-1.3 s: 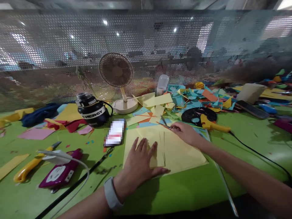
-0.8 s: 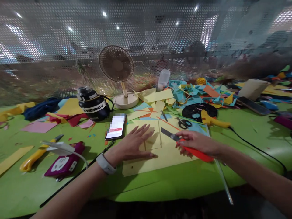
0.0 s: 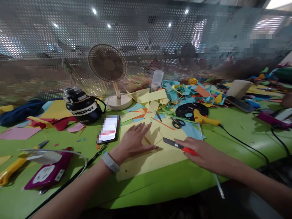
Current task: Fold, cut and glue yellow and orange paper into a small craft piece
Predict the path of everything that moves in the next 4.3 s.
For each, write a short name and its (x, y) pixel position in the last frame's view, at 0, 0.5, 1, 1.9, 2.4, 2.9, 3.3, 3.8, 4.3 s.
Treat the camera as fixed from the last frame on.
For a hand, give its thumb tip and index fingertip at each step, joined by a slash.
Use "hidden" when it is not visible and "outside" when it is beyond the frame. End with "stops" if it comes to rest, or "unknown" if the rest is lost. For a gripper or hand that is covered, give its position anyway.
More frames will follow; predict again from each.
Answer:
red utility knife: (186, 150) (180, 148) (176, 147) (168, 143) (168, 142) (169, 143) (170, 142) (168, 139) (168, 137)
left hand: (158, 148)/(152, 124) (157, 147)/(153, 127) (151, 140)/(158, 134) (151, 134)/(153, 133) (151, 135)/(154, 133) (150, 135)/(153, 133) (150, 136)/(154, 134) (154, 142)/(156, 132) (154, 144)/(157, 131)
right hand: (185, 151)/(172, 142) (182, 150)/(172, 145) (175, 148)/(167, 141) (170, 147)/(165, 141) (171, 147)/(166, 141) (172, 148)/(166, 141) (173, 146)/(168, 140) (173, 145)/(168, 140) (172, 143)/(167, 137)

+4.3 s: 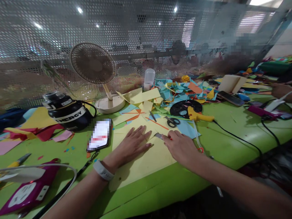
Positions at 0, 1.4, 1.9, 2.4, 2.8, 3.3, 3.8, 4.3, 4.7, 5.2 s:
red utility knife: (163, 138) (186, 126) (219, 112) (224, 121) stops
small folded yellow paper: (149, 139) (152, 137) (148, 139) (152, 143) (134, 141) (140, 142) (142, 137) (141, 135) (139, 137) (134, 140)
wide yellow paper strip: hidden hidden hidden (146, 162) (134, 202) (145, 193) stops
left hand: (149, 146)/(152, 132) (151, 146)/(152, 131) (146, 145)/(150, 143) (136, 146)/(133, 153) (132, 183)/(129, 193) (140, 147)/(143, 141) (140, 142)/(140, 145) (134, 141)/(131, 145) (128, 143)/(122, 147) (158, 172)/(154, 137)
right hand: (168, 143)/(162, 137) (187, 127)/(182, 122) (215, 112)/(211, 112) (175, 117)/(171, 114) (140, 156)/(145, 142) (157, 144)/(150, 146) (151, 142)/(152, 143) (154, 138)/(156, 140) (154, 139)/(157, 141) (154, 137)/(157, 139)

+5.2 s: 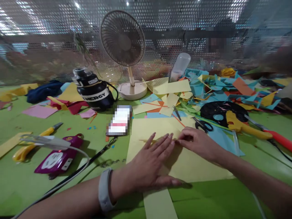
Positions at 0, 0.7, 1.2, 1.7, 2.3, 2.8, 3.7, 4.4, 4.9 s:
small folded yellow paper: (160, 142) (172, 141) (181, 140) (185, 142) (178, 140) (171, 137) (173, 148) (176, 151) (181, 156)
left hand: (181, 188)/(181, 142) (178, 179)/(171, 140) (176, 176)/(171, 140) (176, 175)/(173, 140) (177, 175)/(172, 140) (179, 177)/(172, 139) (161, 175)/(153, 138) (161, 174)/(149, 139) (161, 162)/(154, 140)
right hand: (178, 140)/(180, 143) (176, 139)/(178, 142) (185, 140)/(186, 143) (190, 142)/(191, 143) (171, 156)/(168, 135) (171, 165)/(169, 139) (191, 151)/(193, 135) (177, 151)/(195, 150) (181, 147)/(198, 146)

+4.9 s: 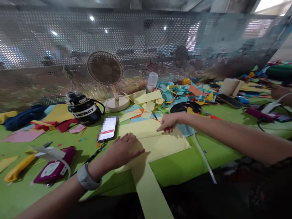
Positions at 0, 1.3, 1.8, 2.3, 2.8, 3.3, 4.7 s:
small folded yellow paper: (148, 134) (139, 133) (150, 133) (148, 134) (148, 133) (151, 132) (151, 131)
left hand: (143, 149)/(138, 137) (130, 132)/(121, 138) (145, 136)/(147, 135) (142, 135)/(144, 137) (141, 133)/(142, 136) (158, 150)/(151, 133) (157, 155)/(151, 134)
right hand: (156, 135)/(167, 133) (153, 136)/(156, 132) (154, 133)/(157, 132) (154, 135)/(154, 136) (153, 131)/(156, 133) (154, 130)/(156, 133) (153, 147)/(151, 133)

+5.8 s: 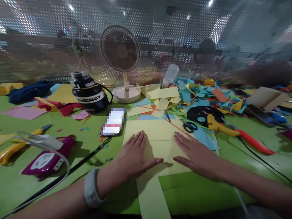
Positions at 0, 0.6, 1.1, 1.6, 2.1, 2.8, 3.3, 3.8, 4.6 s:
small folded yellow paper: (160, 139) (163, 138) (151, 139) (162, 138) (159, 137) (153, 143) (152, 146) (154, 132) (160, 133)
left hand: (160, 162)/(147, 135) (159, 168)/(152, 135) (152, 168)/(148, 136) (151, 166)/(146, 135) (152, 129)/(146, 125) (153, 127)/(155, 130) (152, 127)/(149, 132) (156, 130)/(157, 134) (160, 134)/(161, 136)
right hand: (174, 160)/(173, 138) (175, 158)/(172, 139) (147, 141)/(155, 144) (177, 144)/(191, 144) (166, 143)/(170, 142) (165, 143)/(150, 138) (162, 149)/(147, 152) (158, 141)/(156, 139) (158, 138)/(159, 138)

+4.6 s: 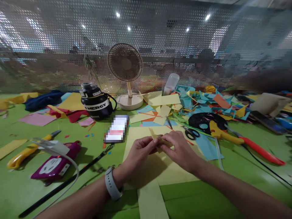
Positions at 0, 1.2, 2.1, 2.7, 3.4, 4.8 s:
small folded yellow paper: (161, 139) (158, 135) (157, 135) (158, 135) (157, 135) (150, 138)
left hand: (161, 141)/(162, 143) (153, 134)/(151, 137) (152, 133)/(153, 136) (153, 134)/(153, 135) (152, 133)/(152, 134) (162, 144)/(161, 138)
right hand: (159, 144)/(160, 145) (162, 134)/(164, 137) (162, 135)/(163, 136) (160, 139)/(158, 139) (163, 134)/(161, 143) (160, 138)/(165, 147)

